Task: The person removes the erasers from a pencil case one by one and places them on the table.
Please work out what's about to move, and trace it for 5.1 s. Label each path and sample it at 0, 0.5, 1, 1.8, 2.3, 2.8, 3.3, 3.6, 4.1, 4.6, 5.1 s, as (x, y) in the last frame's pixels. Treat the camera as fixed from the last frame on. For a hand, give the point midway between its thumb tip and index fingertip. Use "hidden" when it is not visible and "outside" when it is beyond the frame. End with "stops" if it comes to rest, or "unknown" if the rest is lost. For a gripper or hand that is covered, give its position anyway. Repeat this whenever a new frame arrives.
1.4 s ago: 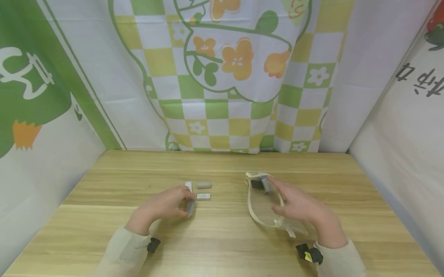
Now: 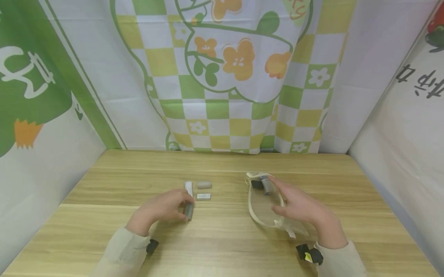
left hand: (186, 210) (186, 210) (186, 210) (199, 198) (211, 192) (227, 189) (241, 191) (247, 191) (257, 195) (261, 194) (263, 194)

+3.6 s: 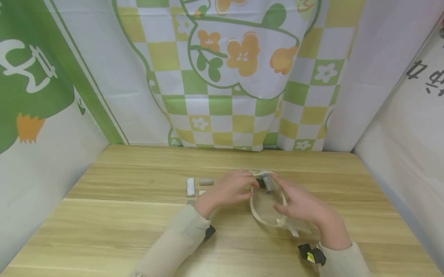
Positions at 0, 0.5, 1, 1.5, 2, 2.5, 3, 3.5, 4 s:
light gray eraser: (268, 183) (268, 183) hidden hidden hidden (270, 190) (271, 193) (274, 197) (272, 199)
left hand: (249, 189) (260, 193) (264, 192) (265, 192) (264, 192) (263, 191) (263, 192) (263, 195) (263, 197)

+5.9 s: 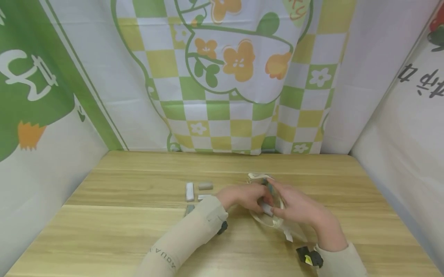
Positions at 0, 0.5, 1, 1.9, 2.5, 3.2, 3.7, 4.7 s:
light gray eraser: (266, 209) (266, 207) (265, 205) (255, 202) (244, 199) (232, 201) (224, 199) (211, 204)
left hand: (260, 207) (258, 204) (257, 202) (248, 200) (239, 198) (226, 199) (218, 198) (205, 203)

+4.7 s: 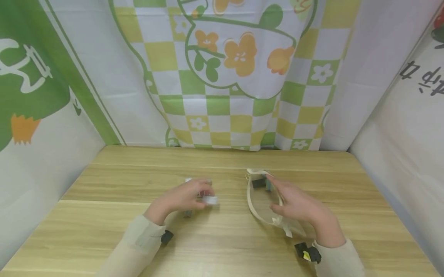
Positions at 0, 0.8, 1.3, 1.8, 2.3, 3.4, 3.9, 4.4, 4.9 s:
light gray eraser: (210, 200) (205, 203) (204, 204) stops
left hand: (205, 199) (200, 202) (200, 203) (200, 204) (200, 205) (201, 200) (208, 195) (223, 188) (236, 186)

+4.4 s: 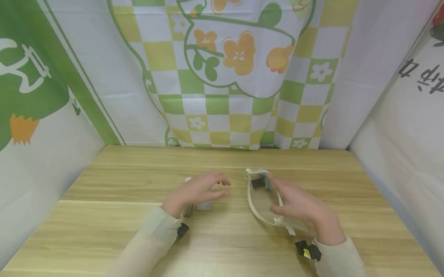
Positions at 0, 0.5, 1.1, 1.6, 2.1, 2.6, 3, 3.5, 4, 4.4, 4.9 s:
black eraser: hidden hidden hidden hidden hidden (259, 191) (258, 194) (257, 200) (257, 202) stops
left hand: (223, 188) (236, 185) (252, 188) (257, 192) (256, 192) (257, 193) (256, 194) (253, 199) (254, 203) stops

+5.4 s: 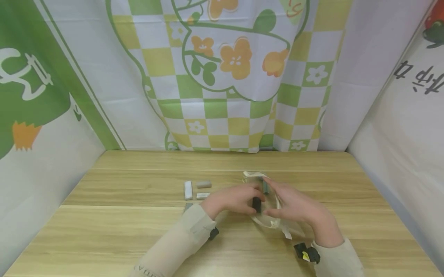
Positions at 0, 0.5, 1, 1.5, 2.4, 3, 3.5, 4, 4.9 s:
black eraser: (257, 205) (253, 205) (249, 207) (243, 206) (231, 196) (224, 189) (216, 192) (210, 199) (203, 214)
left hand: (253, 205) (249, 206) (246, 207) (240, 205) (229, 195) (222, 189) (214, 191) (208, 198) (200, 214)

